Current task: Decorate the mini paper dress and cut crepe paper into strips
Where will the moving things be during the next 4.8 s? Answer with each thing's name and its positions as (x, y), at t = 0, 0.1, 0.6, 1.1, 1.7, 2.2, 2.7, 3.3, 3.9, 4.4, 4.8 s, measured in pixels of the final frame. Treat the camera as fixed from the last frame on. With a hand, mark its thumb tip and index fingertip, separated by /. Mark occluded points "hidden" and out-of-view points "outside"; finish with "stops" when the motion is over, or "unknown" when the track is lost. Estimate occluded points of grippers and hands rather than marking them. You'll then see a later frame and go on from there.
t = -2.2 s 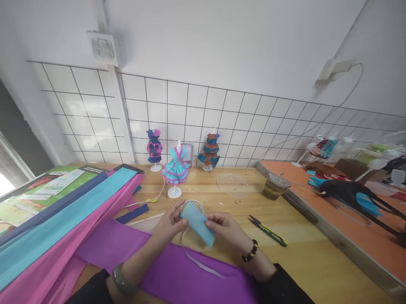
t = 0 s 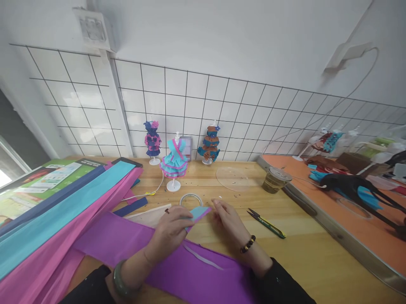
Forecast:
small light blue paper piece with purple edge: (197, 215) (199, 218) (200, 215) (201, 207) (197, 209) (204, 205) (195, 208) (193, 208) (195, 211) stops
left hand: (186, 224)/(196, 226) (189, 229)/(199, 232) (190, 227)/(197, 232) (191, 215)/(180, 194) (194, 221)/(183, 195) (188, 210)/(181, 194) (192, 219)/(182, 194) (190, 217)/(180, 193) (190, 217)/(183, 194) (190, 218)/(185, 195) (189, 214)/(180, 193)
right hand: (214, 200)/(209, 204) (212, 200)/(206, 208) (211, 203)/(211, 196) (216, 201)/(215, 192) (201, 213)/(211, 194) (210, 204)/(220, 192) (209, 205)/(220, 191) (212, 203)/(214, 190) (205, 213)/(204, 208) (202, 217)/(200, 211) (202, 217)/(201, 209)

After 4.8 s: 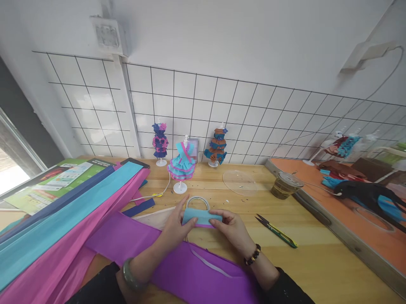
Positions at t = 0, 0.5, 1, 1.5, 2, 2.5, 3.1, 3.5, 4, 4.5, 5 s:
small light blue paper piece with purple edge: (202, 218) (199, 216) (199, 216) (198, 213) (199, 221) (200, 223) (202, 225) (202, 224) (202, 233) stops
left hand: (197, 218)/(188, 196) (196, 214)/(187, 194) (195, 213)/(183, 194) (196, 214)/(186, 193) (200, 221)/(200, 210) (200, 222)/(201, 220) (202, 226)/(206, 212) (201, 223)/(205, 212) (203, 228)/(209, 219) (200, 223)/(202, 228) (199, 220)/(197, 228)
right hand: (210, 222)/(209, 213) (211, 220)/(210, 209) (212, 219)/(210, 209) (210, 221)/(210, 204) (209, 221)/(209, 205) (214, 214)/(211, 205) (207, 222)/(208, 209) (209, 219)/(207, 209) (211, 219)/(208, 208) (212, 217)/(210, 207) (207, 222)/(207, 208)

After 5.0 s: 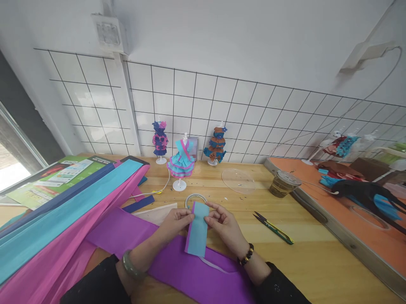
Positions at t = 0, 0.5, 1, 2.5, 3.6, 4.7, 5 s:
small light blue paper piece with purple edge: (198, 229) (197, 228) (195, 224) hidden (217, 202) (207, 204) (207, 203)
thin white tape backing strip: (207, 262) (207, 262) (207, 262) (213, 232) (209, 238) stops
right hand: (205, 218)/(205, 205) (208, 215)/(206, 205) (209, 213)/(206, 205) (237, 214)/(228, 211) (220, 204)/(221, 204) (215, 204)/(210, 201) (217, 202)/(213, 200)

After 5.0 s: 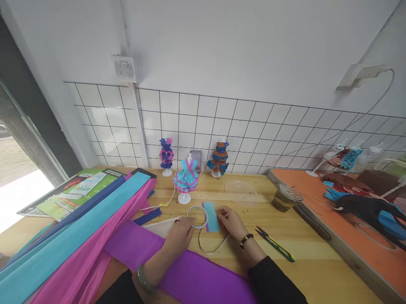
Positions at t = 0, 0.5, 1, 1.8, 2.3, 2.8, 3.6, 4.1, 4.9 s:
large light blue crepe paper sheet: (86, 226) (64, 245) (60, 248) (156, 189) (180, 270) (182, 274) (180, 273) stops
left hand: (190, 228)/(198, 220) (117, 207)/(118, 203) (100, 208)/(104, 211) (117, 239)/(137, 228) (186, 302)/(188, 302) outside (196, 240)/(199, 239) (195, 235)/(194, 241) (124, 223)/(117, 227)
right hand: (220, 216)/(216, 214) (237, 242)/(234, 241) (227, 252)/(224, 255) (213, 247)/(202, 249) (266, 251)/(248, 261) (255, 264)/(253, 273) (263, 264)/(264, 278) (258, 261)/(260, 273) (256, 286)/(248, 270)

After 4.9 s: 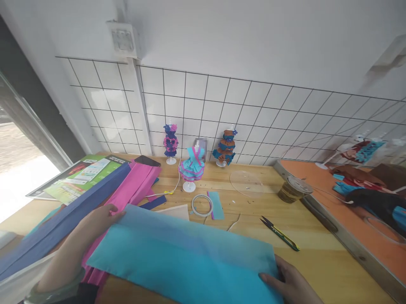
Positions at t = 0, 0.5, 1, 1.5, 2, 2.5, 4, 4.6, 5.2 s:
large light blue crepe paper sheet: (187, 256) (189, 260) (196, 246) (202, 221) (195, 246) (195, 250) (193, 245) stops
left hand: (129, 209)/(123, 212) (122, 227)/(118, 225) (121, 218)/(110, 224) (126, 210)/(127, 198) (127, 242)/(127, 240) (125, 248)/(121, 254) (128, 242)/(117, 250) (128, 242)/(118, 245) (145, 254)/(153, 234)
right hand: (261, 273)/(253, 257) (261, 277)/(253, 260) (270, 264)/(263, 250) (286, 252)/(277, 238) (277, 290)/(266, 275) (288, 300)/(278, 291) (280, 284)/(286, 298) (280, 284)/(285, 298) (280, 284)/(285, 295)

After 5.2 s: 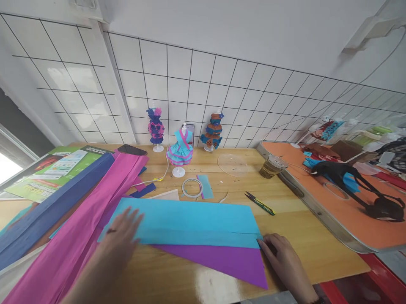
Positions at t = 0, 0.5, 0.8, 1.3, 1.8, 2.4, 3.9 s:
left hand: (139, 238)/(144, 219) (187, 284)/(190, 240) (189, 282)/(191, 241) (186, 274)/(186, 241) (157, 261)/(150, 237) (187, 264)/(182, 234) (108, 224)/(104, 215)
right hand: (260, 242)/(263, 250) (260, 239)/(261, 236) (220, 253)/(216, 234) (198, 264)/(193, 241) (210, 267)/(206, 243) (207, 271)/(204, 245) (254, 246)/(252, 240)

